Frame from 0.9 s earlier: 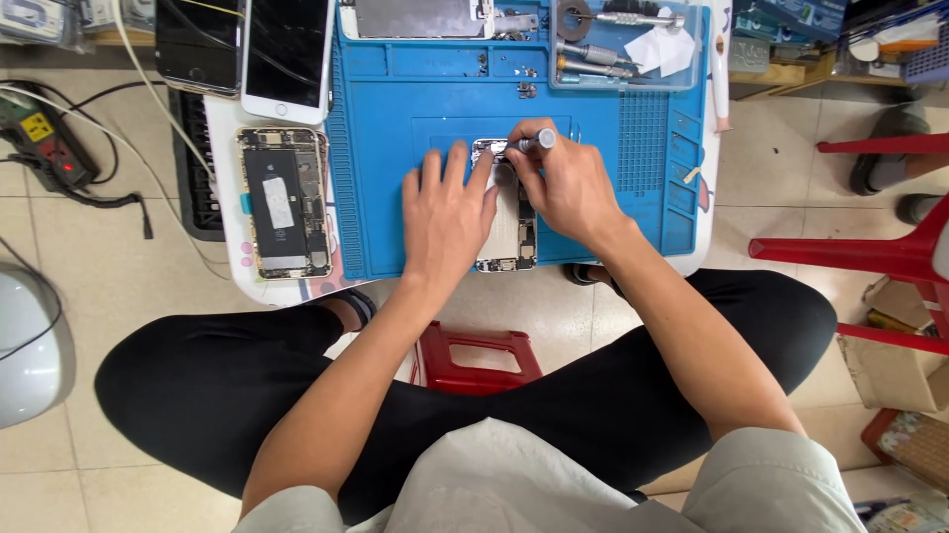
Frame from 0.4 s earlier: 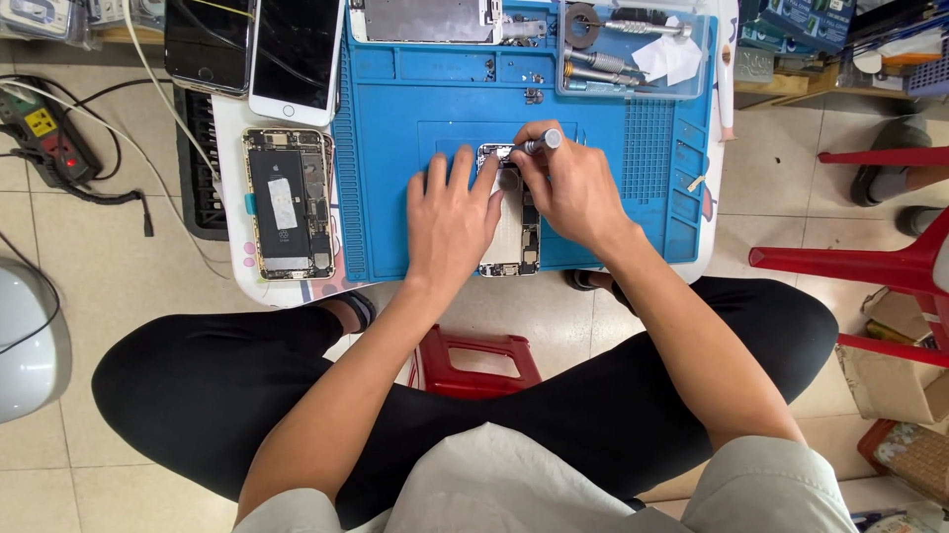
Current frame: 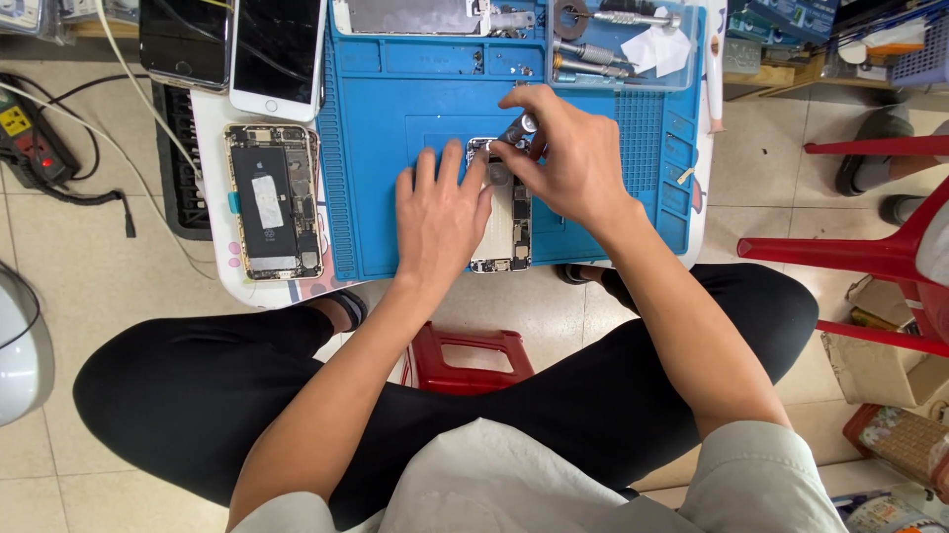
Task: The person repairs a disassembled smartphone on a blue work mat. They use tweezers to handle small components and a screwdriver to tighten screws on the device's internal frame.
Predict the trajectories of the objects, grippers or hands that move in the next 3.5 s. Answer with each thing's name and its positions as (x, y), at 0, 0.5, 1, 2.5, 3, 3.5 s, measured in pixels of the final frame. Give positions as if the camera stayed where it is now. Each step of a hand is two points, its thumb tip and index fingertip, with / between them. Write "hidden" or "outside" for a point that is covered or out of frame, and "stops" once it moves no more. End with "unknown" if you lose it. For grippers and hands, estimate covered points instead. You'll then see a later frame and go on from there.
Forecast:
small silver-capped screwdriver: (520, 130) hidden hidden hidden (559, 110) (501, 156)
right hand: (496, 140)/(507, 108) (499, 122)/(502, 123) (497, 128)/(489, 113) (506, 123)/(494, 116) (535, 107)/(518, 126) (502, 157)/(496, 155)

